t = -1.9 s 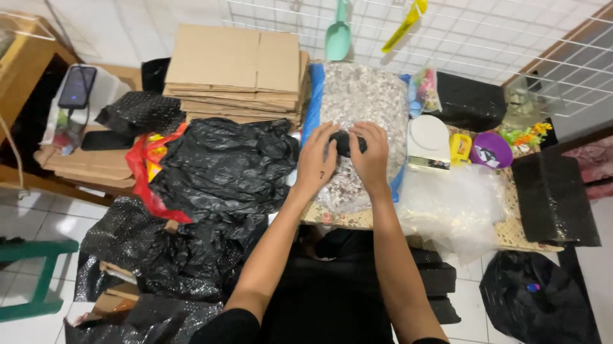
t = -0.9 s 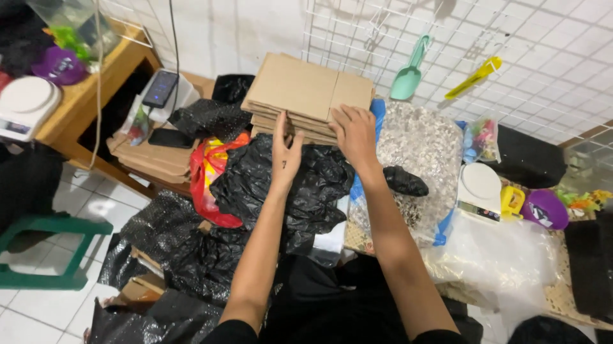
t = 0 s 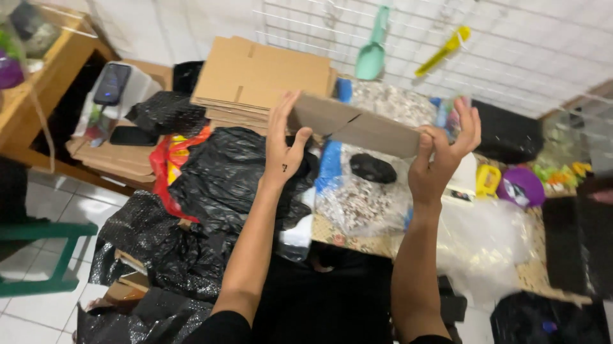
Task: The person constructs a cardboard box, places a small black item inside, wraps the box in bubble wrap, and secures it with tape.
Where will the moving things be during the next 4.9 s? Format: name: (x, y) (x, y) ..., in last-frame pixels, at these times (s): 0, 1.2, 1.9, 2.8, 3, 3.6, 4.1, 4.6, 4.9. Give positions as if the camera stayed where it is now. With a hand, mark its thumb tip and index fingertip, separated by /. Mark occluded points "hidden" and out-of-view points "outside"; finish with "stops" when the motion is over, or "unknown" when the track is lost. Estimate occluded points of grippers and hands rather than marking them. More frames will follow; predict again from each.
brown cardboard box: (356, 126) (397, 153) (397, 168) (375, 170) (376, 169) (386, 168) (381, 168) (388, 171) (404, 151)
left hand: (310, 126)/(299, 93) (343, 144)/(352, 121) (375, 135)/(379, 119) (348, 143)/(350, 136) (347, 137)/(352, 127) (347, 167)/(373, 157) (346, 161)/(353, 159) (366, 156)/(372, 147) (396, 128)/(395, 119)
right hand: (424, 133)/(418, 129) (492, 168)/(455, 147) (464, 171)/(468, 144) (415, 156)/(418, 148) (416, 156)/(419, 150) (425, 151)/(424, 145) (440, 161)/(434, 141) (436, 162)/(437, 157) (449, 166)/(451, 168)

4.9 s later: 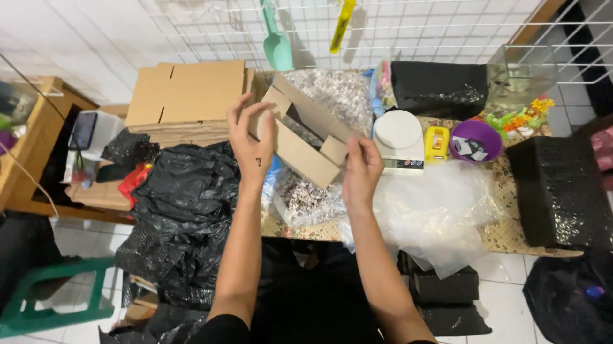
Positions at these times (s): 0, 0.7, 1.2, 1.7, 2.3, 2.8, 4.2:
brown cardboard box: (306, 132) (307, 151) (299, 149) (284, 155) (284, 155) (277, 159) (280, 152)
left hand: (270, 112)/(268, 103) (315, 127)/(313, 105) (306, 117)/(308, 104) (284, 126)/(287, 106) (284, 136)/(284, 103) (275, 135)/(278, 117) (298, 178)/(291, 173)
right hand: (348, 137)/(350, 138) (323, 131)/(334, 111) (300, 121)/(311, 88) (285, 130)/(279, 108) (293, 125)/(285, 113) (276, 155)/(276, 153) (309, 118)/(301, 114)

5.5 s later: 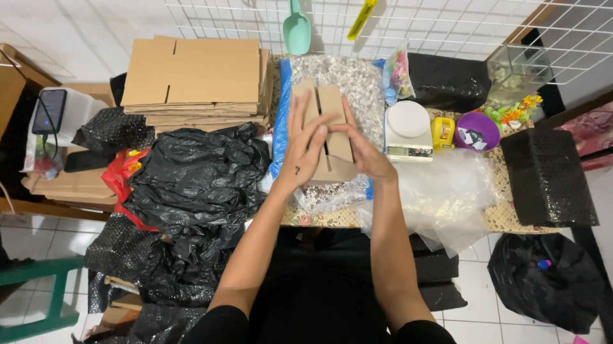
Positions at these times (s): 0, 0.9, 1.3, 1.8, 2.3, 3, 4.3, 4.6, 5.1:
brown cardboard box: (322, 134) (321, 106) (319, 90) (326, 122) stops
left hand: (322, 126)/(337, 114) (323, 97)/(310, 56) (323, 81)/(316, 29) (334, 112)/(338, 85) (328, 111)/(336, 72) (322, 102)/(333, 71) (325, 106)/(319, 97) (320, 92)/(330, 90) (296, 91)/(294, 77)
right hand: (358, 171)/(327, 126) (325, 114)/(336, 76) (321, 86)/(331, 40) (338, 101)/(344, 70) (332, 97)/(337, 72) (332, 103)/(338, 76) (325, 86)/(330, 88) (336, 86)/(354, 68) (363, 98)/(378, 83)

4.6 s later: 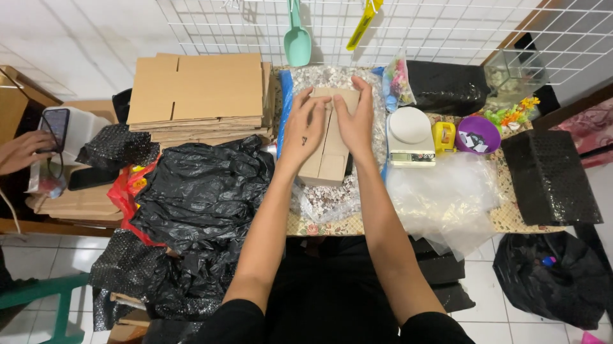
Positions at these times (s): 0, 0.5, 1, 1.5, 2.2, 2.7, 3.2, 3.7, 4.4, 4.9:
brown cardboard box: (328, 137) (326, 133) (344, 97) (338, 164) (330, 158) (279, 123) (283, 112) (313, 118) (328, 137) (337, 131)
small black plastic-wrapped bundle: (349, 165) (349, 165) (349, 165) hidden hidden hidden (331, 156) (405, 129) (334, 130) (359, 108)
left hand: (322, 102)/(332, 100) (298, 103)/(296, 88) (310, 122)/(311, 89) (284, 117)/(286, 101) (319, 141)/(303, 104) (244, 119)/(212, 119) (249, 106)/(208, 115) (286, 119)/(244, 116) (312, 115)/(308, 111) (318, 156)/(303, 118)
right hand: (337, 95)/(353, 77) (364, 106)/(377, 90) (351, 124)/(364, 94) (370, 121)/(360, 114) (356, 118)/(345, 107) (324, 160)/(324, 142) (325, 165)/(329, 139) (409, 120)/(409, 114) (347, 135)/(345, 117) (368, 117)/(371, 96)

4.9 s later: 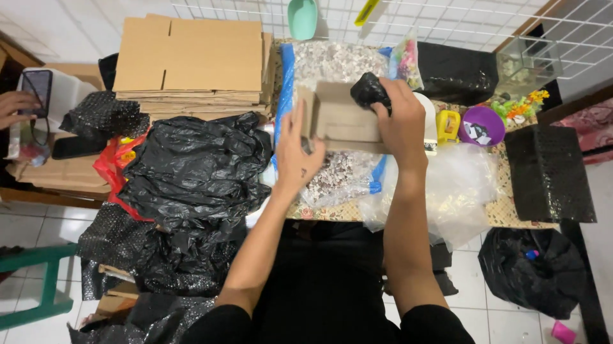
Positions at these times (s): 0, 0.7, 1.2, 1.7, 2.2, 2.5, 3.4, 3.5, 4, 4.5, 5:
small black plastic-wrapped bundle: (370, 92) (368, 104) (357, 110) (355, 125) (344, 123) (341, 126) (342, 122) (344, 123) (344, 121) (345, 117) (353, 112)
left hand: (318, 140)/(304, 99) (356, 108)/(370, 87) (343, 111)/(352, 96) (353, 124)/(348, 115) (327, 120)/(333, 107) (330, 113)/(332, 111) (345, 129)/(344, 114) (345, 128)/(343, 114) (345, 122)/(345, 111) (347, 123)/(352, 98) (342, 109)/(346, 96)
right hand: (373, 103)/(378, 80) (362, 115)/(377, 79) (351, 120)/(354, 97) (349, 131)/(349, 109) (335, 122)/(339, 102) (342, 119)/(343, 111) (349, 115)/(355, 106) (351, 119)/(357, 107) (352, 117)/(356, 101) (350, 108)/(361, 82) (359, 110)/(366, 94)

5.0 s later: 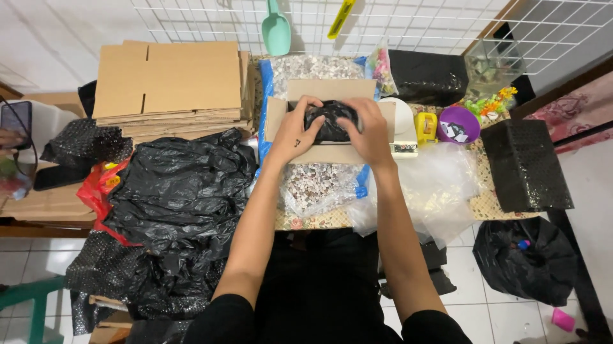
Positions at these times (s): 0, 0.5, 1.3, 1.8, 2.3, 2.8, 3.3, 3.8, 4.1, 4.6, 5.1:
small black plastic-wrapped bundle: (331, 120) (327, 126) (325, 128) (323, 132) (326, 137) stops
left hand: (320, 119)/(322, 106) (324, 121)/(324, 108) (326, 141)/(325, 121) (322, 135)/(320, 123) (319, 129)/(322, 125) (372, 144)/(381, 138) (428, 170)/(435, 169) (420, 172)/(427, 172) stops
right hand: (337, 119)/(341, 103) (325, 140)/(330, 117) (328, 130)/(329, 125) (329, 131)/(329, 128) (330, 123)/(330, 116) (416, 122)/(416, 117) (442, 133)/(450, 126) (442, 134)/(442, 131) (453, 135)/(455, 130) (450, 129)/(455, 127) (466, 126)/(470, 124)

